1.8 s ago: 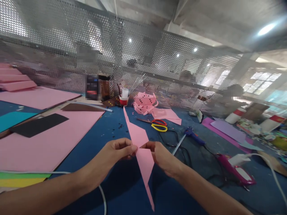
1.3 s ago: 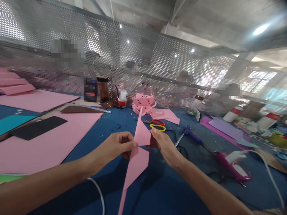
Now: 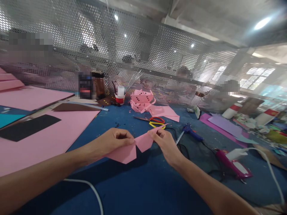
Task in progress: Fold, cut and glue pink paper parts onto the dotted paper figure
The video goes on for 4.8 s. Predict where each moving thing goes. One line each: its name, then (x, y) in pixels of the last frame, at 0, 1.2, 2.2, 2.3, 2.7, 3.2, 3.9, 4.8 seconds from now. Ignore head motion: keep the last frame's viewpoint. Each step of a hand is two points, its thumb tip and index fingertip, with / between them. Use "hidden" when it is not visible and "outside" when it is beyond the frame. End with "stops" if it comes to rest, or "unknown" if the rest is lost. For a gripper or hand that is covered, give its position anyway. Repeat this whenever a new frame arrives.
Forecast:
folded pink paper piece: (136, 143) (142, 137) (143, 128) (151, 125) (139, 134) (138, 128) stops
left hand: (137, 142)/(133, 145) (134, 137)/(132, 142) (132, 131)/(131, 132) (136, 137)/(135, 140) (137, 141)/(137, 146) (138, 141)/(138, 142) (140, 147)/(137, 144) (139, 144)/(137, 145)
right hand: (149, 130)/(148, 136) (156, 125)/(153, 128) (159, 124)/(157, 126) (159, 128)/(156, 127) (143, 150)/(140, 147) (141, 152)/(138, 150) (139, 151)/(139, 151) (139, 149)/(139, 148)

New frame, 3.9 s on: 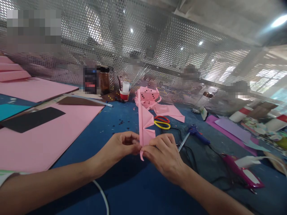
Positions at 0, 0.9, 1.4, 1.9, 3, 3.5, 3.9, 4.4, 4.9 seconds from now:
folded pink paper piece: (144, 127) (144, 127) (143, 128) (145, 128) (140, 121) (141, 125) (142, 126) (142, 127) (142, 128)
right hand: (144, 151)/(144, 151) (144, 150)/(143, 148) (143, 151)/(144, 150) (144, 148)/(144, 148) (143, 145)/(149, 142) (141, 146)/(139, 143) (141, 147)/(140, 144) (141, 148)/(141, 150) (141, 148)/(141, 151)

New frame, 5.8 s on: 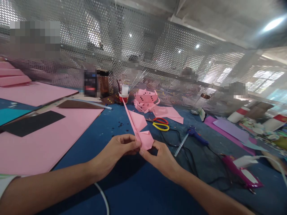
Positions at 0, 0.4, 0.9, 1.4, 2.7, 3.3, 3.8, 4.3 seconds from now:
folded pink paper piece: (140, 131) (139, 132) (140, 132) (140, 133) (146, 163) (138, 171) (133, 172) (131, 174)
left hand: (142, 144)/(140, 147) (143, 144)/(141, 147) (141, 141)/(139, 145) (141, 140)/(140, 145) (147, 161)/(147, 159) (146, 149)/(142, 156) (142, 149)/(139, 154) (143, 149)/(137, 155)
right hand: (141, 151)/(140, 151) (140, 150)/(140, 154) (140, 151)/(140, 154) (141, 151)/(143, 159) (151, 139)/(148, 137) (145, 144)/(143, 143) (145, 144)/(145, 146) (143, 147)/(142, 147)

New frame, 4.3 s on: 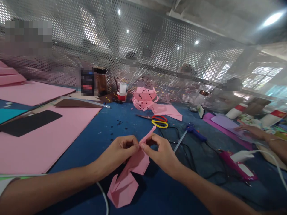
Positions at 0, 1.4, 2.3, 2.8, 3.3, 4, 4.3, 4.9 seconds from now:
folded pink paper piece: (130, 171) (137, 168) (140, 166) (139, 168) (142, 162) (143, 160) (145, 159) (138, 137)
left hand: (141, 147)/(136, 152) (140, 142)/(140, 150) (145, 150)/(142, 156) (145, 152)/(139, 160) (146, 153)/(140, 160) (146, 153)/(141, 158) (147, 153)/(142, 158) (138, 135)/(135, 139)
right hand: (142, 145)/(141, 144) (143, 147)/(137, 143) (144, 142)/(144, 144) (144, 143)/(145, 146) (145, 137)/(147, 144) (147, 134)/(149, 142) (147, 136)/(149, 141) (139, 158)/(143, 142)

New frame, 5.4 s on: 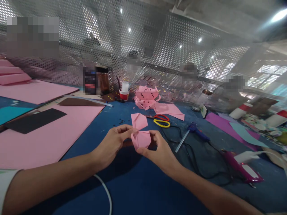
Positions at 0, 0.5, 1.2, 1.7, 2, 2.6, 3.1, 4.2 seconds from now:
folded pink paper piece: (140, 131) (142, 132) (143, 131) (143, 132) (142, 133) (142, 131) (141, 132) (146, 156)
left hand: (141, 130)/(137, 134) (140, 132)/(139, 136) (142, 134)/(143, 133) (143, 135)/(142, 136) (143, 135)/(141, 138) (142, 135)/(140, 135) (142, 137)/(139, 137) (145, 161)/(144, 158)
right hand: (137, 150)/(145, 132) (140, 146)/(140, 140) (142, 146)/(141, 141) (140, 147)/(139, 145) (142, 146)/(142, 148) (142, 147)/(148, 153) (141, 149)/(145, 153) (152, 133)/(152, 138)

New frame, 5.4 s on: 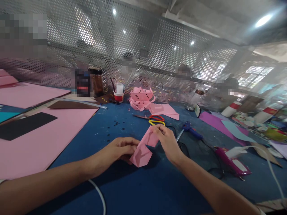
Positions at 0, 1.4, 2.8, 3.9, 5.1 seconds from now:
folded pink paper piece: (145, 146) (127, 148) (139, 142) (128, 133) (121, 135)
blue hot glue gun: (191, 130) (191, 130) (191, 130) (188, 127) (149, 143)
left hand: (142, 149)/(144, 151) (139, 148)/(141, 148) (134, 138)/(133, 139) (121, 131)/(120, 134) (113, 133)/(112, 136)
right hand: (152, 126)/(151, 132) (148, 134)/(140, 131) (145, 136)/(142, 135) (194, 130)/(192, 127) (142, 150)/(144, 149)

